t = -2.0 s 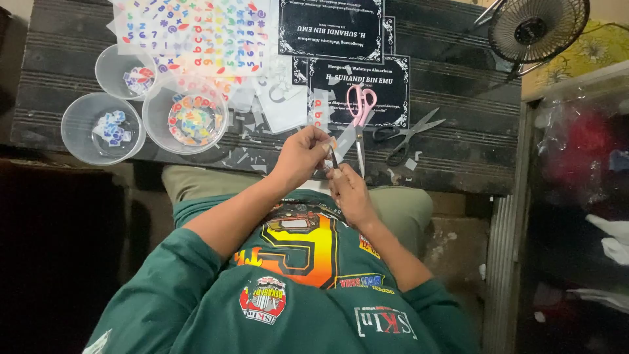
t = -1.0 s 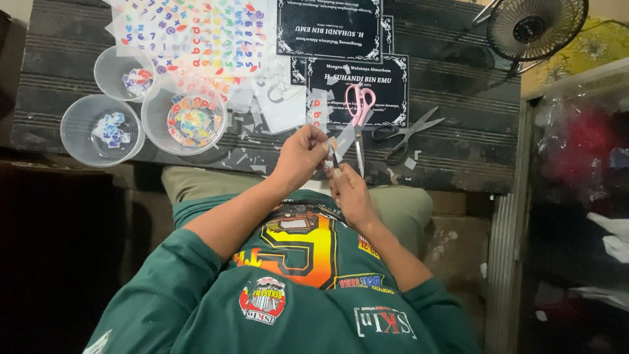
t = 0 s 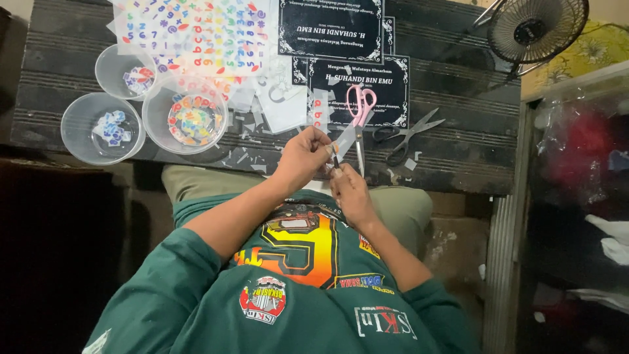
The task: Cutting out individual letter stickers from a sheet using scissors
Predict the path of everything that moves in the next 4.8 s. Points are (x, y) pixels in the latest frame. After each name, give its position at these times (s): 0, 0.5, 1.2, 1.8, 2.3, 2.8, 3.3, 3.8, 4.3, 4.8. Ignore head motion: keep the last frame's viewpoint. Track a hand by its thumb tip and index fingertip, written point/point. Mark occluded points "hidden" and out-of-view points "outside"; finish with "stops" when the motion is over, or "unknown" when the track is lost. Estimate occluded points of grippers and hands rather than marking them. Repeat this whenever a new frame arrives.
small metal snip scissors: (335, 161) (337, 161) (337, 160) (337, 159) (332, 164) (329, 160) (343, 158) (344, 149) stops
small orange letter sticker: (332, 148) (332, 149) (332, 150) (331, 150) (333, 155) (325, 137) (317, 121) (334, 130) (338, 134) (340, 135)
left hand: (328, 151)/(329, 145) (327, 152)/(330, 146) (327, 154)/(330, 148) (327, 155)/(331, 146) (334, 152)/(330, 152) (329, 147)/(329, 148) (317, 122)/(317, 127) (333, 130)/(333, 132) (336, 135)/(335, 140) (337, 136)/(337, 142)
right hand: (338, 171)/(331, 186) (340, 171)/(333, 183) (339, 170)/(333, 183) (340, 168)/(333, 181) (334, 168)/(330, 179) (332, 163)/(328, 171) (345, 160)/(337, 168) stops

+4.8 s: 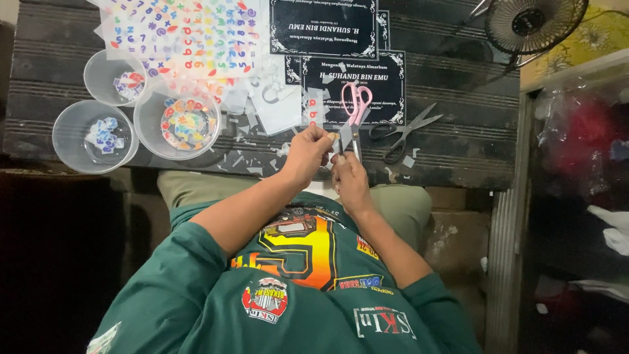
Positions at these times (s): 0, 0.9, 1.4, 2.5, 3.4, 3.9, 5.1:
small metal snip scissors: (341, 149) (341, 150) (355, 145) (357, 152) (356, 151) (355, 151) (348, 159)
small orange letter sticker: (334, 136) (334, 138) (268, 123) hidden hidden hidden hidden
sticker strip with red letters abcdef: (313, 116) (313, 116) (313, 116) (313, 116) (296, 112) (300, 112) (313, 137)
left hand: (332, 137)/(331, 143) (332, 138)/(331, 144) (267, 125)/(270, 129) (301, 178)/(316, 152) (286, 148)/(281, 145) (286, 145)/(284, 145) (329, 139)/(324, 140)
right hand: (342, 157)/(332, 165) (342, 157)/(331, 164) (352, 157)/(343, 159) (359, 160)/(351, 162) (355, 159)/(347, 163) (352, 158)/(345, 164) (327, 169)/(337, 155)

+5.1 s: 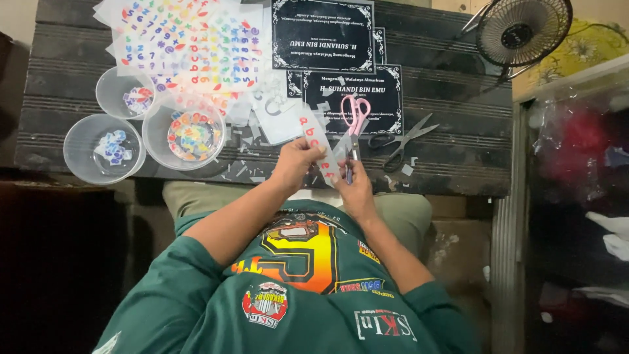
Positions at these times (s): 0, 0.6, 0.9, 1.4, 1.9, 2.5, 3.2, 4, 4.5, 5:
small metal snip scissors: (350, 169) (365, 168) (365, 165) (373, 159) (349, 163) (349, 163) (383, 150) (371, 156) (347, 160) (347, 159)
sticker strip with red letters abcdef: (317, 148) (317, 143) (311, 151) (312, 148) (307, 122) (307, 133) (319, 155) (304, 150) (295, 131) (297, 137)
left hand: (331, 150)/(326, 152) (315, 141)/(312, 143) (334, 155)/(326, 156) (334, 157)/(328, 163) (328, 127)/(328, 136) (330, 137)/(329, 147) (340, 168)/(339, 166) (342, 163)/(332, 164) (328, 132)/(328, 145) (330, 140)/(331, 153)
right hand: (330, 179)/(339, 166) (352, 172)/(356, 166) (352, 169)/(357, 162) (358, 164)/(361, 157) (352, 168)/(336, 165) (349, 165)/(336, 166) (361, 157)/(368, 147) (353, 160)/(358, 151) (349, 166)/(333, 165) (347, 167)/(332, 171)

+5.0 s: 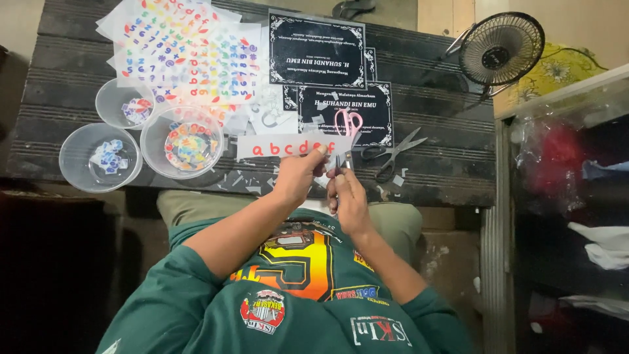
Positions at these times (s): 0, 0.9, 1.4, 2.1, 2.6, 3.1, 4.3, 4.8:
left hand: (326, 149)/(326, 162) (335, 148)/(335, 165) (333, 154)/(331, 172) (334, 154)/(331, 174) (334, 156)/(330, 176) (333, 153)/(331, 178) (329, 153)/(327, 173) (328, 150)/(327, 173)

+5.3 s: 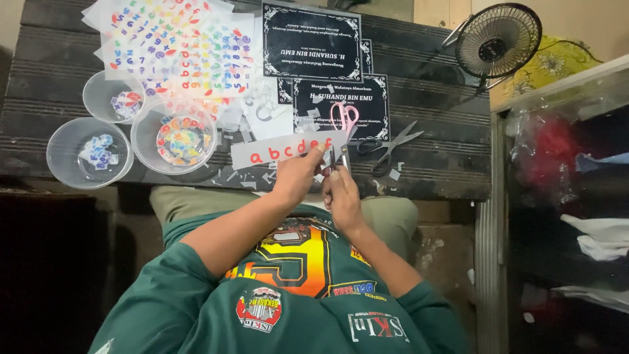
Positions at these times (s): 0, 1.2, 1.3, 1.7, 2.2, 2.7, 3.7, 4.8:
left hand: (326, 148)/(324, 170) (328, 152)/(324, 176) (328, 150)/(324, 176) (329, 153)/(325, 176) (329, 153)/(325, 177) (330, 156)/(327, 179) (337, 154)/(329, 179) (340, 155)/(330, 178)

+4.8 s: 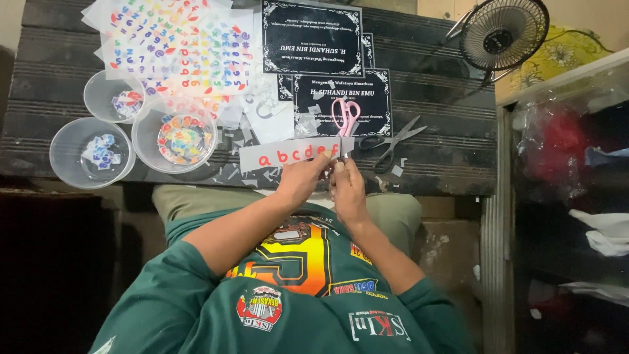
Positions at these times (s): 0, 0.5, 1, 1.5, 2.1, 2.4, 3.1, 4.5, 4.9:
left hand: (341, 152)/(331, 175) (337, 155)/(332, 178) (341, 153)/(333, 176) (340, 155)/(331, 177) (329, 174)/(330, 169) stops
right hand: (341, 162)/(329, 173) (341, 161)/(331, 176) (341, 160)/(331, 173) (342, 160)/(333, 177) (344, 160)/(335, 174) (344, 158)/(336, 176) (343, 158)/(335, 174) (344, 149)/(334, 168) (350, 157)/(337, 164)

